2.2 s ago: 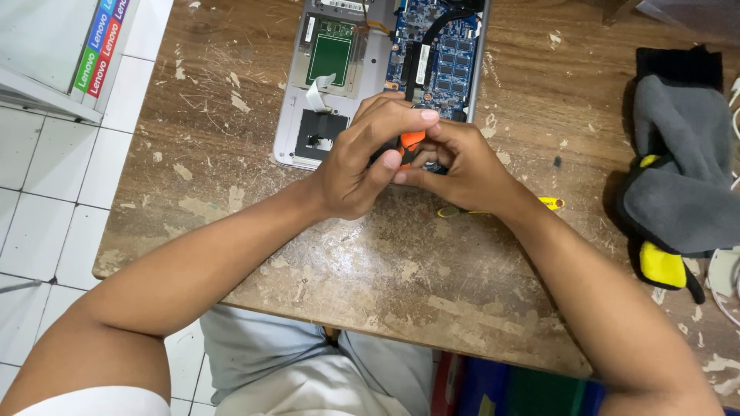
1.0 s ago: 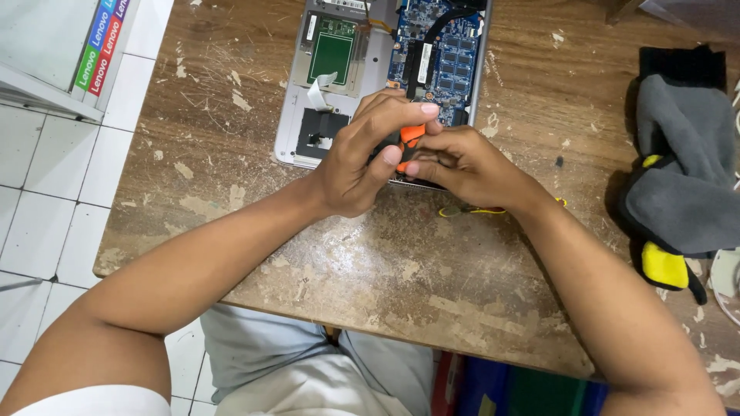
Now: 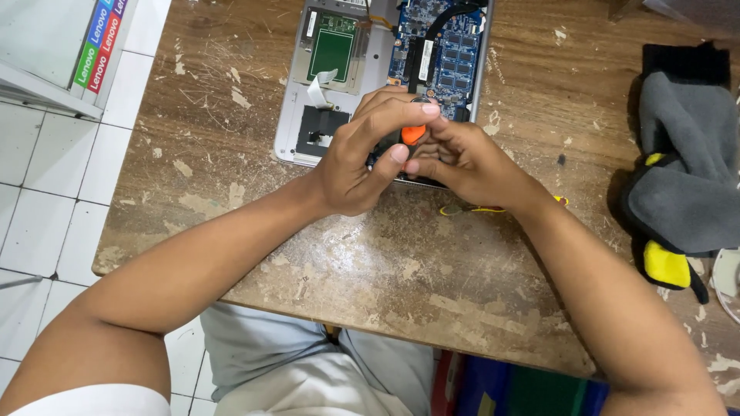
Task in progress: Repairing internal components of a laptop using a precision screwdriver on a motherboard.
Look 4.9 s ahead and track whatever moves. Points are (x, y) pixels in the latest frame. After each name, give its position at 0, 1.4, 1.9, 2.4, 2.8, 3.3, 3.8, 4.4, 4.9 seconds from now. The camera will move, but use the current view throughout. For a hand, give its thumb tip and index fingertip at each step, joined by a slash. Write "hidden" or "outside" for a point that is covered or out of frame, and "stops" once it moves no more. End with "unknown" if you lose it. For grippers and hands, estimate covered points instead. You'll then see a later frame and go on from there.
left hand: (401, 150)/(434, 106) (424, 157)/(424, 123) (405, 147)/(427, 119) (399, 146)/(418, 110) (422, 157)/(426, 129) (396, 146)/(427, 113) (428, 159)/(428, 124) (412, 146)/(430, 111) (430, 160)/(429, 126)
right hand: (408, 167)/(392, 137) (402, 177)/(393, 148) (407, 177)/(394, 157) (405, 167)/(392, 160) (401, 176)/(392, 155) (400, 174)/(395, 158) (405, 177)/(396, 151) (406, 177)/(398, 155) (407, 179)/(402, 157)

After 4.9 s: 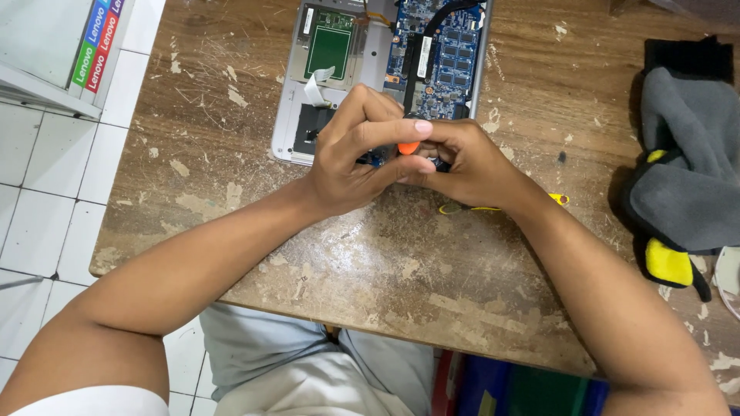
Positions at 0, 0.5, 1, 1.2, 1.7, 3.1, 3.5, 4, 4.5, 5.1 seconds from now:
left hand: (428, 159)/(427, 125) (414, 158)/(421, 116) (402, 147)/(432, 120) (425, 158)/(434, 129) (421, 163)/(429, 127) (416, 164)/(433, 122) (417, 163)/(433, 119) (411, 169)/(433, 125) (392, 176)/(435, 120) (396, 175)/(432, 113)
right hand: (406, 178)/(400, 156) (399, 173)/(395, 157) (402, 179)/(390, 160) (396, 180)/(391, 157) (399, 177)/(393, 155) (404, 171)/(383, 154) (406, 170)/(382, 159) (405, 174)/(382, 156) (402, 182)/(383, 142) (405, 166)/(391, 162)

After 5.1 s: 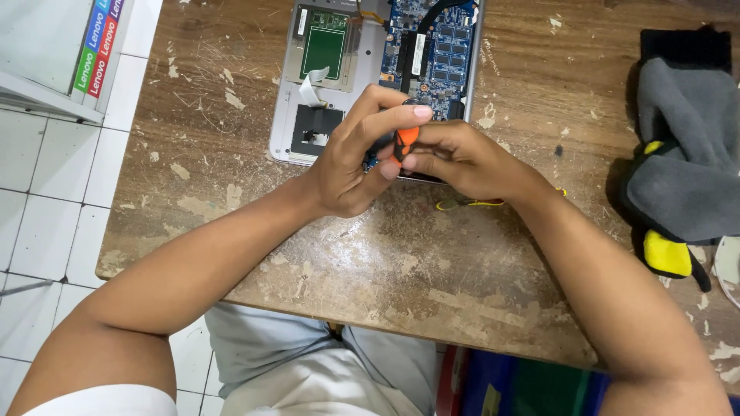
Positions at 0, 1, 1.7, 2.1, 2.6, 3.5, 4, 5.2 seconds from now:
left hand: (390, 174)/(424, 111) (391, 175)/(429, 116) (393, 175)/(429, 116) (392, 166)/(425, 105) (404, 161)/(428, 100) (413, 153)/(420, 100) (417, 157)/(421, 105) (419, 158)/(421, 104)
right hand: (400, 164)/(387, 160) (397, 177)/(384, 148) (396, 167)/(389, 163) (397, 164)/(382, 151) (395, 185)/(385, 153) (398, 149)/(395, 132) (392, 155)/(393, 129) (394, 158)/(395, 131)

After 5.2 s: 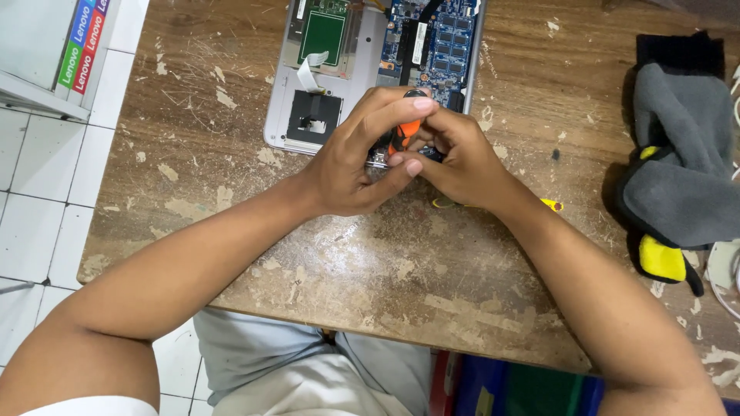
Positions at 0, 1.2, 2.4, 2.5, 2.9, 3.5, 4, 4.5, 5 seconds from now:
left hand: (419, 162)/(423, 106) (419, 162)/(420, 105) (419, 165)/(423, 110) (420, 166)/(424, 112) (404, 160)/(423, 111) (397, 156)/(422, 108) stops
right hand: (393, 161)/(394, 133) (401, 157)/(380, 148) (392, 164)/(394, 134) (396, 159)/(390, 142) (396, 158)/(390, 133) (400, 157)/(383, 148) (395, 160)/(393, 144) (397, 159)/(389, 137) (393, 160)/(390, 123)

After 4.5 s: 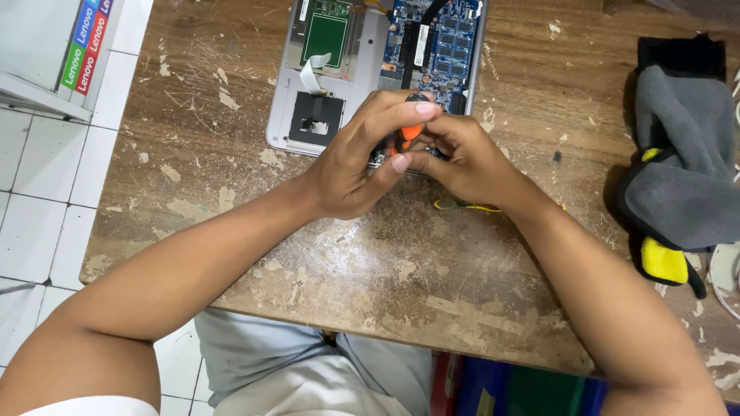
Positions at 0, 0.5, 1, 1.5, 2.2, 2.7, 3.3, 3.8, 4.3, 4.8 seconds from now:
left hand: (403, 158)/(426, 112) (401, 157)/(425, 110) (403, 158)/(427, 112) (401, 159)/(428, 113) (407, 149)/(422, 103) (403, 152)/(423, 103) (403, 151)/(421, 100) (401, 150)/(420, 98) stops

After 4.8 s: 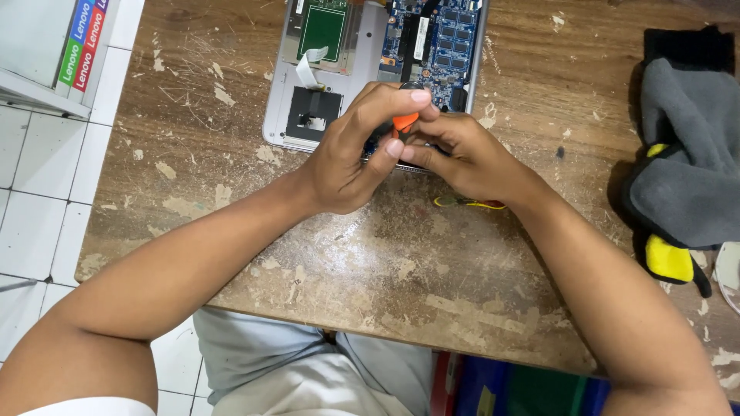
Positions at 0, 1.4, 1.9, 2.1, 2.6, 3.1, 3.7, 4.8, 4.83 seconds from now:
right hand: (400, 154)/(383, 146) (397, 153)/(389, 139) (395, 155)/(392, 127) (402, 154)/(382, 140) (400, 153)/(381, 136) (398, 154)/(378, 139) (400, 158)/(383, 143) (400, 159)/(385, 142) (398, 160)/(386, 137)

